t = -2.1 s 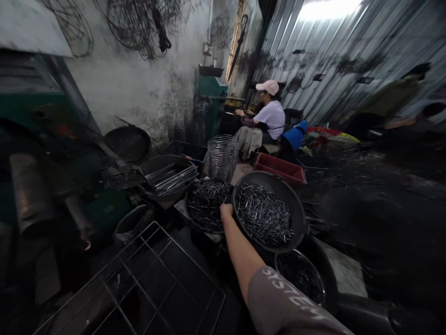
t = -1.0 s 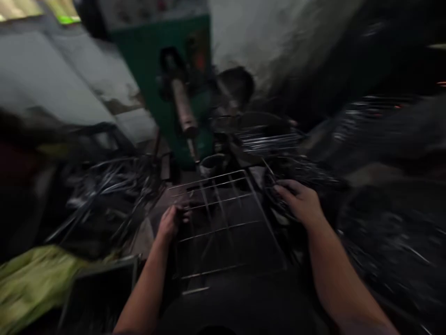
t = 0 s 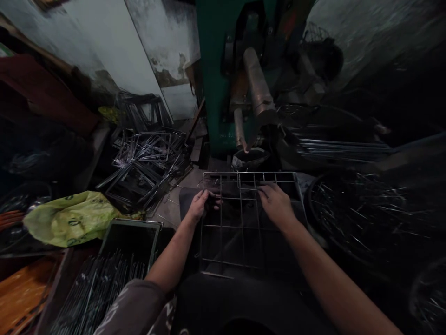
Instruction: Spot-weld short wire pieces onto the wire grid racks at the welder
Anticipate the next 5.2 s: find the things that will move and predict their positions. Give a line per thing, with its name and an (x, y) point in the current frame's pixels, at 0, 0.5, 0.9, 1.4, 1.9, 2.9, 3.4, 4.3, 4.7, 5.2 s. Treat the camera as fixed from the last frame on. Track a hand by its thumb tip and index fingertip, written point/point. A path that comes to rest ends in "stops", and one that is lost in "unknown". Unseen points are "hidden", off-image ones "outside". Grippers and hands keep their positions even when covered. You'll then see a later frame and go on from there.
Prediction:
rectangular wire grid rack: (249, 220) (249, 220) (249, 220) (249, 219) (245, 219) (248, 203) (252, 207) (275, 205) (276, 202) (272, 200)
short U-shaped wire piece: (249, 187) (249, 188) (245, 189) (245, 190) (240, 187) (239, 173) (241, 174) (263, 173) (264, 170) (261, 169)
left hand: (208, 191)/(212, 196) (207, 192)/(210, 197) (206, 192)/(210, 197) (203, 195)/(207, 201) (197, 195)/(201, 200) (199, 181)/(204, 187) (201, 184)/(206, 188) (222, 175)/(225, 182) stops
right hand: (261, 191)/(257, 189) (262, 186)/(268, 179) (258, 185)/(260, 179) (260, 185)/(260, 189) (253, 183)/(254, 186) (250, 167)/(252, 171) (247, 168)/(252, 170) (251, 172)/(279, 170) stops

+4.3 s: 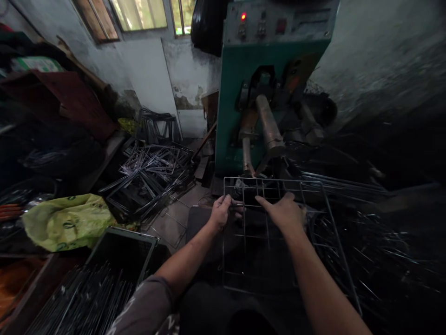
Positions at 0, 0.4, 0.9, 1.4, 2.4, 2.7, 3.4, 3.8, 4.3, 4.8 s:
rectangular wire grid rack: (280, 233) (281, 229) (278, 227) (277, 228) (268, 244) (265, 250) (265, 249) (261, 244) stops
short U-shaped wire piece: (269, 199) (270, 196) (268, 195) hidden hidden (265, 210) (265, 212) (258, 209) stops

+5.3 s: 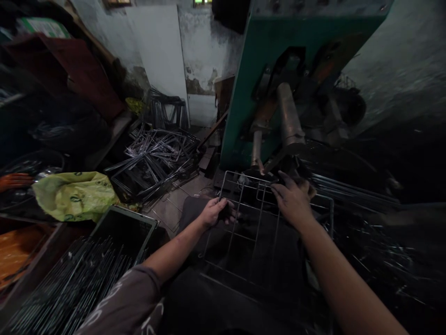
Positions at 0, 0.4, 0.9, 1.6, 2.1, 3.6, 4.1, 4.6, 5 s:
rectangular wire grid rack: (266, 237) (268, 232) (271, 226) (271, 226) (253, 222) (250, 219) (252, 228) (250, 226) (248, 223)
short U-shaped wire piece: (267, 200) (269, 196) (270, 190) (273, 191) (251, 187) (246, 186) (250, 194) (245, 193) (241, 191)
long narrow wire loop: hidden hidden hidden hidden hidden hidden hidden (337, 269) (250, 222)
short wire piece: (268, 185) (270, 182) (271, 177) hidden hidden hidden hidden hidden hidden
left hand: (226, 200)/(231, 206) (230, 195)/(234, 202) (233, 189)/(237, 196) (232, 190)/(235, 195) (213, 194)/(217, 197) (212, 193)/(213, 201) (209, 197)/(213, 200) (208, 195)/(214, 199) (206, 193)/(214, 198)

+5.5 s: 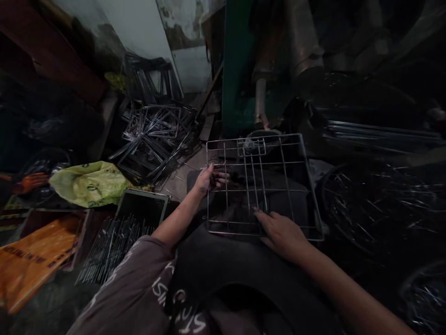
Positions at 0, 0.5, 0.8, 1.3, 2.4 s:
rectangular wire grid rack: (258, 186) (260, 183) (264, 188) (266, 174) (268, 165)
short U-shaped wire piece: (252, 154) (254, 152) (264, 153) (267, 138) (268, 128)
long narrow wire loop: (256, 181) (258, 178) (263, 183) (264, 169) (267, 160)
left hand: (213, 163)/(222, 166) (213, 162)/(220, 164) (217, 160)/(222, 162) (220, 143)/(227, 147) (222, 133)/(227, 139)
right hand: (267, 235)/(253, 216) (268, 236)/(256, 222) (268, 239)/(256, 225) (266, 224)/(256, 209) (269, 212)/(258, 198)

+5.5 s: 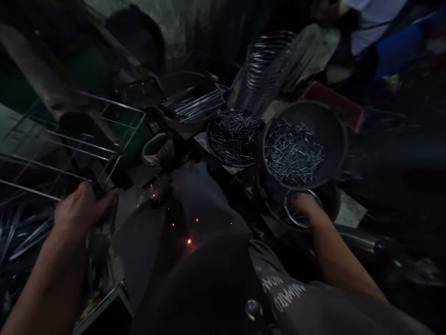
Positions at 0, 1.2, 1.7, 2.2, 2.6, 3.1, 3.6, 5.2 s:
rectangular wire grid rack: (66, 149) (93, 200) (133, 189) (145, 187) (126, 194) (118, 187) (120, 184) (126, 170)
small bent wire clip: hidden hidden hidden (208, 181) (139, 189) (131, 175) (130, 170) (138, 164)
left hand: (112, 193)/(90, 196) (99, 229)/(103, 240) (117, 229)/(114, 235) (122, 225)/(114, 238) (97, 241)/(92, 251) (95, 232)/(92, 242) (99, 225)/(97, 236) (109, 201)/(110, 210)

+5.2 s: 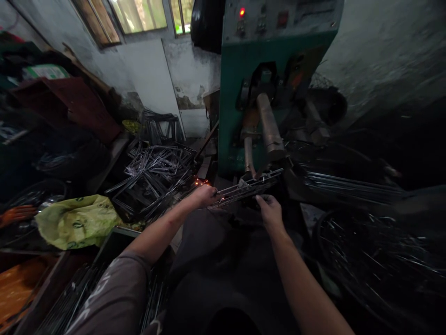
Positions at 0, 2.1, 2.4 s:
rectangular wire grid rack: (247, 187) (261, 203) (271, 204)
left hand: (224, 196)/(215, 200) (227, 207)/(219, 208) (236, 207)/(227, 209)

